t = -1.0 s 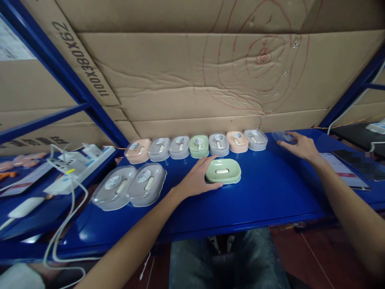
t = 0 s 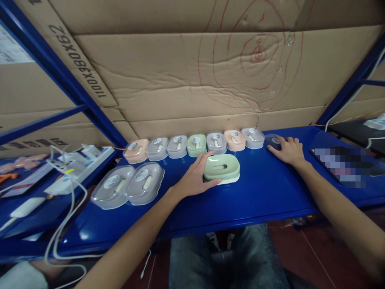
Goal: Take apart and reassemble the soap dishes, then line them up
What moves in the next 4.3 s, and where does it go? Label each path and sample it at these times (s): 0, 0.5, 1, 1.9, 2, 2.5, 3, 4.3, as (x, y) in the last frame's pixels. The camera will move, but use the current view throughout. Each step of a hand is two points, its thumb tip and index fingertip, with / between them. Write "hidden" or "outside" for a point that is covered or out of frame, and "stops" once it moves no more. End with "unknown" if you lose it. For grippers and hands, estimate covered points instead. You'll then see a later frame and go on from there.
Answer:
green soap dish insert: (221, 166) (226, 156) (263, 162) (260, 163) (260, 163) (260, 163) (256, 162) (215, 169)
white soap dish base: (224, 180) (224, 180) (224, 180) (228, 171) (225, 172) (217, 171) (210, 158) (211, 169)
left hand: (220, 180)/(216, 152) (228, 171)/(219, 145) (266, 173)/(256, 150) (233, 187)/(232, 157) (225, 189)/(224, 159) (215, 187)/(215, 166) (212, 174)/(207, 151) (212, 167)/(214, 157)
right hand: (268, 145)/(277, 137) (267, 145)/(276, 137) (267, 144)/(276, 137) (267, 144)/(276, 137) (267, 145)/(277, 137) (266, 146)/(264, 138) (253, 173)/(245, 152) (212, 188)/(205, 156)

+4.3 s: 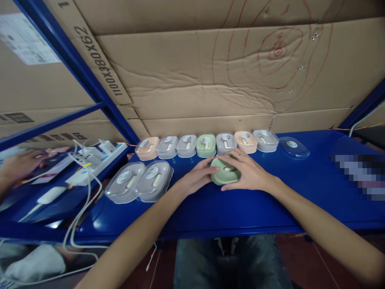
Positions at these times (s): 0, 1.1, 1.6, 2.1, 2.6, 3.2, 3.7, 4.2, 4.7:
clear lid with sticker: (294, 147) (294, 147) (294, 147) (294, 147) (294, 143) (306, 135) (223, 172) stops
left hand: (221, 169)/(224, 158) (218, 164)/(217, 160) (215, 156)/(216, 157) (217, 164)/(219, 162) (218, 168)/(220, 162) (214, 157)/(219, 157) (211, 153)/(219, 160) (220, 159)/(219, 163) (219, 159)/(220, 163)
right hand: (221, 191)/(214, 157) (225, 159)/(225, 158) (225, 158)/(227, 167) (225, 157)/(225, 162) (283, 133)/(288, 126) (291, 135)/(304, 126) (223, 190)/(212, 162) (226, 190)/(215, 164) (226, 190)/(216, 164)

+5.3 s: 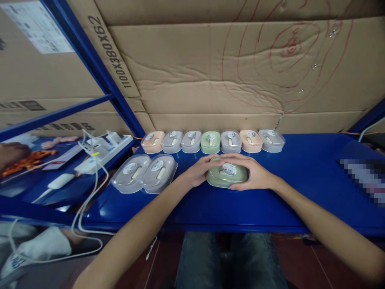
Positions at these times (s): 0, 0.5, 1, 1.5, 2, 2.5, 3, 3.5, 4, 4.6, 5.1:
green soap dish insert: (227, 176) (225, 166) (227, 163) (221, 168) (221, 178) (198, 173) (188, 172) (187, 170) (187, 171) (183, 172) (183, 172)
clear lid with sticker: (227, 172) (226, 163) (227, 161) (220, 166) (219, 173) (198, 169) (188, 169) (186, 167) (186, 167) (183, 168) (183, 168)
gray soap dish insert: (271, 142) (271, 142) (271, 142) (271, 142) (271, 142) (271, 142) (271, 142) (271, 142) (269, 140) (280, 135) (244, 164)
clear lid with sticker: (271, 137) (271, 137) (271, 137) (271, 137) (271, 137) (271, 137) (271, 137) (271, 137) (269, 135) (280, 132) (244, 160)
left hand: (227, 162)/(226, 160) (224, 161)/(222, 152) (222, 156)/(222, 155) (215, 156)/(215, 150) (224, 168)/(220, 154) (208, 189)/(207, 167) (192, 188)/(196, 164) (191, 185)/(196, 164) (196, 183)/(198, 163) (249, 166)/(249, 148) (245, 177)/(235, 143)
right hand: (230, 189)/(219, 161) (234, 159)/(227, 154) (236, 157)/(229, 156) (226, 171)/(236, 175) (228, 165)/(238, 184) (232, 158)/(235, 179) (230, 159)/(235, 179) (232, 159)/(238, 173) (267, 140)/(269, 136) (273, 140)/(289, 132) (247, 176)/(238, 154)

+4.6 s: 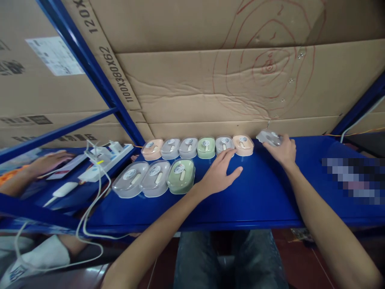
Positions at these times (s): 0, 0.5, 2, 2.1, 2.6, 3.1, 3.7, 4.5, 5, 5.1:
gray soap dish insert: (269, 140) (235, 167) (235, 172) (235, 172) (234, 171) (235, 169) (263, 162) stops
white soap dish base: hidden hidden (233, 173) (232, 173) (233, 173) (235, 182) (232, 172) stops
clear lid with sticker: (269, 136) (235, 162) (266, 145) stops
left hand: (240, 168)/(239, 152) (237, 179)/(227, 148) (236, 189)/(233, 161) (234, 188)/(232, 160) (232, 188)/(230, 160) (232, 188)/(225, 158) (229, 184)/(227, 161) (231, 185)/(224, 156) stops
right hand: (263, 144)/(277, 136) (240, 178)/(230, 158) (263, 150)/(273, 142) (263, 150)/(274, 141) (239, 177)/(234, 153) (235, 179)/(228, 165) (265, 170)/(261, 162) (265, 174)/(257, 151) stops

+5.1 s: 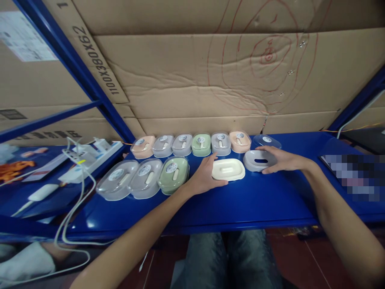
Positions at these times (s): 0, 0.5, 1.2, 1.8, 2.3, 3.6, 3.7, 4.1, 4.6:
gray soap dish insert: (260, 161) (261, 160) (244, 151) (232, 163) (230, 162) (229, 165) (229, 165) (229, 166) (229, 168)
white soap dish base: (229, 169) (229, 169) (225, 162) (232, 165) (229, 163) (229, 165) (229, 165) stops
left hand: (228, 184)/(220, 154) (229, 184)/(223, 161) (228, 177)/(219, 151) (233, 181)/(224, 154) (224, 168)/(222, 155) (224, 170)/(224, 159) (224, 169)/(224, 159) (223, 169)/(224, 161) (221, 161)/(227, 160)
right hand: (262, 172)/(254, 150) (262, 171)/(254, 150) (243, 168)/(245, 137) (231, 181)/(227, 150) (234, 162)/(232, 147) (235, 166)/(232, 155) (235, 166)/(232, 156) (252, 146)/(254, 139) (262, 146)/(269, 140)

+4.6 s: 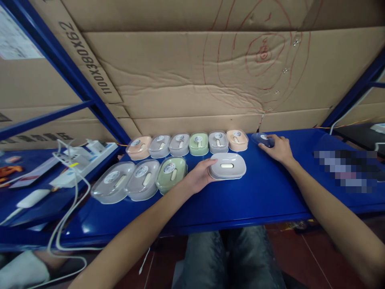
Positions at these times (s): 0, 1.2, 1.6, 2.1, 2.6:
clear lid with sticker: (263, 140) (220, 167) (219, 166) (222, 160) (224, 160)
right hand: (259, 144)/(266, 138) (231, 179)/(223, 157) (231, 178)/(224, 154) (234, 156)/(225, 151) (236, 160)/(226, 152)

